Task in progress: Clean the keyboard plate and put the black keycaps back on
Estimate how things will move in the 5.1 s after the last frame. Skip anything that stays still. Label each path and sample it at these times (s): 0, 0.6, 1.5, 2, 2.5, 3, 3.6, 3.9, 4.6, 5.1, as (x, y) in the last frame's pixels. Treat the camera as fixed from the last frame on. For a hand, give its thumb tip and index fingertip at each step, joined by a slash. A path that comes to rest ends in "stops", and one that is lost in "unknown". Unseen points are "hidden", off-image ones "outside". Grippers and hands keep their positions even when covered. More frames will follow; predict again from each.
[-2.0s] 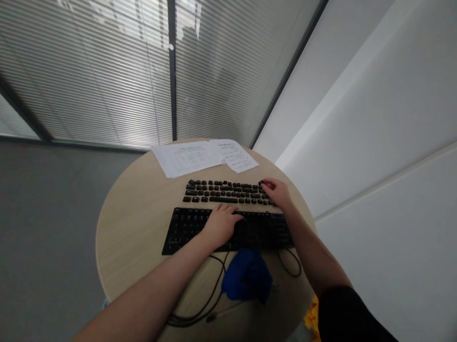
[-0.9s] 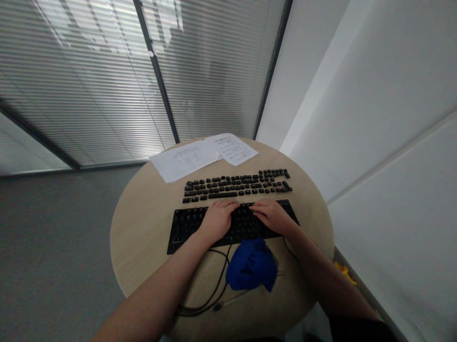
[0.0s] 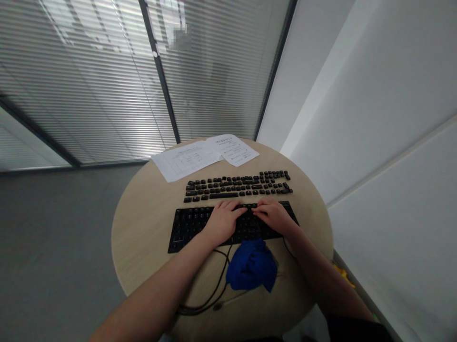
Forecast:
left hand: (234, 216)/(246, 210) (249, 224)/(251, 211) (254, 212)/(248, 209) (248, 206)/(244, 198) (234, 218)/(239, 203) (235, 220)/(241, 203) (224, 223)/(232, 208) (223, 223)/(232, 212) (218, 215)/(227, 205) (217, 214)/(225, 204)
right hand: (254, 212)/(252, 212) (293, 193)/(288, 191) (301, 211)/(296, 206) (301, 207)/(298, 203) (306, 208)/(301, 203) (304, 208)/(299, 204) (289, 199)/(285, 197) (271, 172)/(268, 171) (261, 172)/(259, 171) (265, 168)/(263, 166)

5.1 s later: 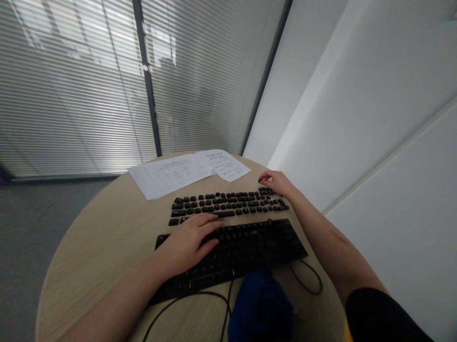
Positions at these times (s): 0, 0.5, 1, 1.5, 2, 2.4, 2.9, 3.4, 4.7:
black keycap: (260, 181) (267, 224) (263, 224) (264, 224) (263, 225) (262, 226) (263, 224) hidden hidden
right hand: (262, 184)/(259, 182) (270, 227)/(266, 226) (266, 232)/(263, 233) (268, 230)/(265, 231) (267, 231)/(264, 232) (265, 232)/(262, 234) (267, 229)/(263, 231) (266, 188)/(263, 188) (261, 182)/(258, 182)

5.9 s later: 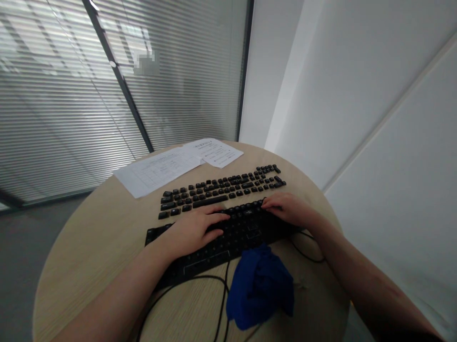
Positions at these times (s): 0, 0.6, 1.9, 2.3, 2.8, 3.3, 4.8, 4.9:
left hand: (220, 229)/(230, 218) (220, 227)/(229, 211) (221, 227)/(229, 206) (220, 227)/(228, 206) (221, 226)/(228, 207) (220, 226)/(227, 207) (218, 226)/(224, 223) (218, 227)/(225, 222)
right hand: (268, 209)/(261, 211) (267, 209)/(264, 209) (267, 209)/(265, 211) (267, 209)/(263, 211) (268, 210)/(264, 211) (273, 213)/(263, 212) (260, 168)/(255, 168) (257, 166)/(253, 167)

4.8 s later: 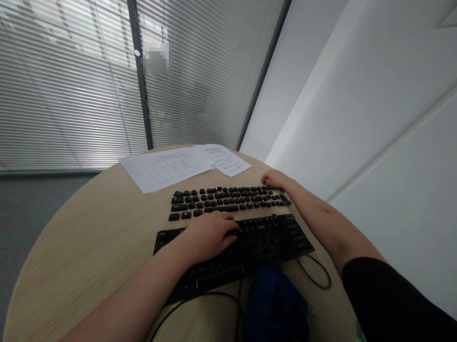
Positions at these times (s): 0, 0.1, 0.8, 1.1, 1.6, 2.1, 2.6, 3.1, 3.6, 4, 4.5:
black keycap: (263, 182) (263, 182) (283, 216) (280, 216) (279, 216) (277, 216) (277, 217) (281, 217) hidden hidden hidden
black keycap: hidden hidden (272, 184) (272, 184) (272, 184) (272, 184) (272, 184) (272, 184) (272, 184) (269, 183) (268, 173)
right hand: (268, 183)/(262, 183) (266, 181)/(261, 181) (286, 223)/(280, 217) (285, 224)/(282, 223) (285, 223)/(282, 224) (286, 223)/(283, 225) (284, 224)/(282, 225) (286, 227)/(280, 228) (279, 184)/(276, 184) (272, 183)/(270, 183) (270, 176)/(267, 175)

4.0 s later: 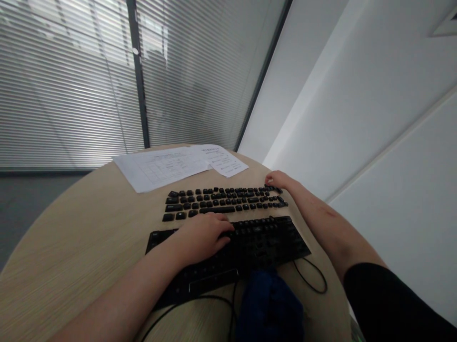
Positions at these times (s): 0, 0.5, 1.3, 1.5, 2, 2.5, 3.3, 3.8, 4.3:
black keycap: (266, 184) (265, 175) (284, 220) (285, 220) (282, 218) (283, 219) hidden hidden hidden
right hand: (269, 184)/(267, 184) (267, 177)/(265, 177) (285, 225)/(281, 220) (284, 226)/(279, 219) (284, 226)/(279, 217) (284, 228)/(279, 227) (289, 212)/(284, 209) (275, 183)/(274, 182) (271, 184)/(269, 182)

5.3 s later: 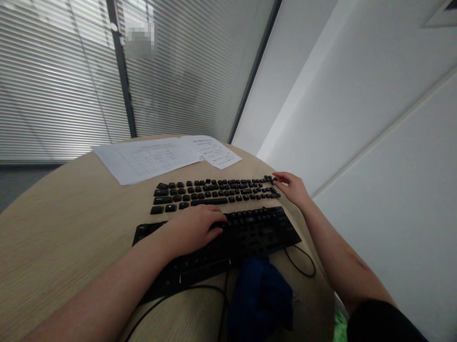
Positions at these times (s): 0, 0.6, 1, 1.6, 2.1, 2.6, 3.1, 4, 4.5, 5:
black keycap: (274, 178) (281, 206) (279, 207) (281, 209) stops
right hand: (274, 182)/(272, 175) (280, 213)/(275, 204) (278, 214)/(274, 205) (281, 215)/(275, 209) (281, 216)/(276, 215) (280, 216)/(275, 211) (280, 216)/(277, 214) stops

